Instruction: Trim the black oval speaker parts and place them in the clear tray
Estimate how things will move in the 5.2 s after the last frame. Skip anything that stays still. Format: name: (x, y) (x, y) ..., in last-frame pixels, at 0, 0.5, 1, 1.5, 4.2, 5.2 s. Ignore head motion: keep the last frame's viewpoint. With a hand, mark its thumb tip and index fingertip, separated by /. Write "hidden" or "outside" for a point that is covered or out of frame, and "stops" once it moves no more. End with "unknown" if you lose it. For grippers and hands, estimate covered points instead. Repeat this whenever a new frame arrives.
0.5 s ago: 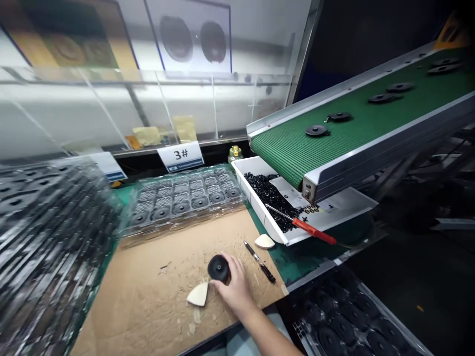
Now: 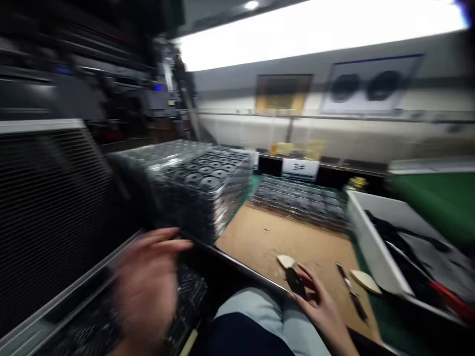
black oval speaker part: (295, 283) (268, 282) (254, 240) (263, 232) (263, 235) (279, 241)
cream wedge-shaped sponge: (286, 261) (286, 261) (284, 263) (265, 230) (291, 237) (275, 234)
right hand: (292, 291)/(297, 268) (267, 297)/(271, 265) (284, 260)/(283, 258) (269, 229)/(264, 221) (297, 242)/(293, 232) (282, 238)/(273, 232)

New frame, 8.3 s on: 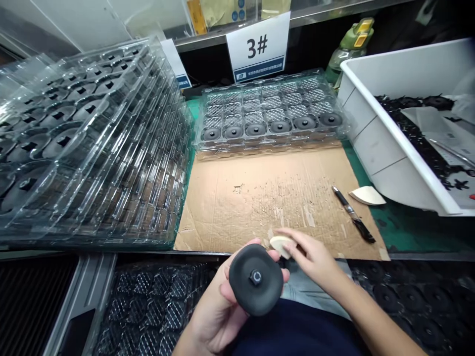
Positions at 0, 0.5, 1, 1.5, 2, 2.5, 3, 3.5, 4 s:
black oval speaker part: (255, 279) (247, 276) (240, 273) (244, 260) (238, 276) (235, 275) (236, 276) hidden hidden
cream wedge-shaped sponge: (282, 244) (234, 278) (267, 230) (277, 240) (251, 305) (281, 227) (276, 219) (251, 249) (237, 236)
right hand: (287, 241)/(277, 234) (261, 281)/(236, 283) (274, 231)/(254, 230) (275, 245)/(260, 228) (265, 294)/(240, 285) (282, 225)/(267, 219) (277, 221)/(273, 211) (260, 272)/(235, 257) (265, 247)/(241, 237)

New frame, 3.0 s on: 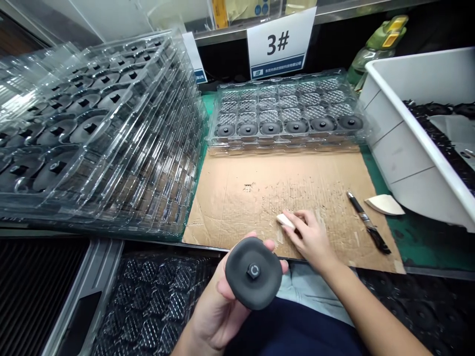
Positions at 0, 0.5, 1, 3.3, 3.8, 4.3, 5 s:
black oval speaker part: (254, 273) hidden hidden (276, 304) (279, 300) (282, 296) (260, 269)
cream wedge-shaped sponge: (286, 221) (270, 246) (255, 233) (291, 234) (279, 286) (278, 246) (266, 305)
right hand: (287, 223)/(283, 212) (286, 271)/(256, 254) (287, 247)/(261, 235) (298, 234)/(283, 231) (276, 314)/(268, 321) (296, 255)/(273, 260) (275, 298)/(250, 293)

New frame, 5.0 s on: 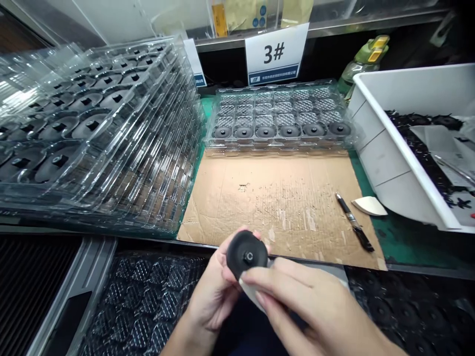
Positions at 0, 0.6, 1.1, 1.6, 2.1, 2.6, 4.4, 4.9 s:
black oval speaker part: (247, 257) (248, 269) (239, 264) (252, 258) (256, 270) (251, 297) hidden hidden
cream wedge-shaped sponge: (252, 291) (275, 232) (273, 233) stops
left hand: (247, 271)/(250, 231) (226, 264)/(256, 238) (213, 264)/(246, 236) (262, 284)/(211, 219) (268, 300)/(220, 230) (234, 293)/(241, 301) unknown
right hand: (259, 280)/(236, 276) (286, 240)/(265, 234) (284, 237)/(274, 231) (282, 251)/(273, 249) (284, 280)/(278, 270) (264, 279)/(261, 274) outside (320, 212)/(311, 166)

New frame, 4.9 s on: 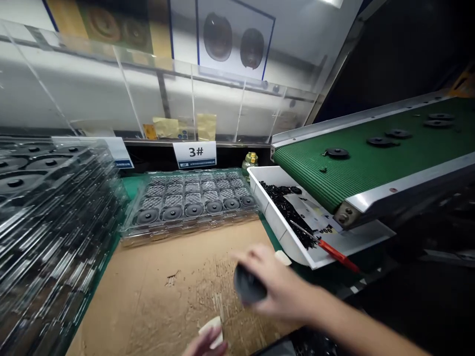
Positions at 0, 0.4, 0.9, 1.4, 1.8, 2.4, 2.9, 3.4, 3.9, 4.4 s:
cream wedge-shaped sponge: (210, 346) (209, 346) (208, 345) (206, 323) outside outside (206, 343) (224, 335) (221, 333) outside
black oval speaker part: (249, 285) (220, 288) (184, 291) (183, 347) outside outside outside outside outside outside

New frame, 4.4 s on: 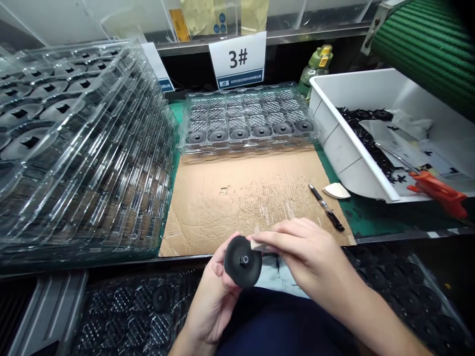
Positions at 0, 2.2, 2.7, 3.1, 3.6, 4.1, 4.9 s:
cream wedge-shaped sponge: (259, 244) (261, 240) (272, 237) (281, 234) (293, 230) (230, 249) hidden
black oval speaker part: (243, 261) (252, 260) (288, 267) (320, 315) (292, 267) (244, 254) (233, 269)
left hand: (242, 266)/(239, 236) (237, 263)/(249, 232) (290, 253)/(298, 260) (295, 252)/(318, 270) (283, 261)/(290, 243) (254, 266)/(249, 236) (214, 281)/(233, 241)
right hand: (269, 250)/(242, 252) (275, 238)/(263, 233) (295, 257)/(278, 262) (314, 276)/(301, 275) (294, 231)/(282, 226) (259, 273)/(235, 264) (270, 257)/(258, 252)

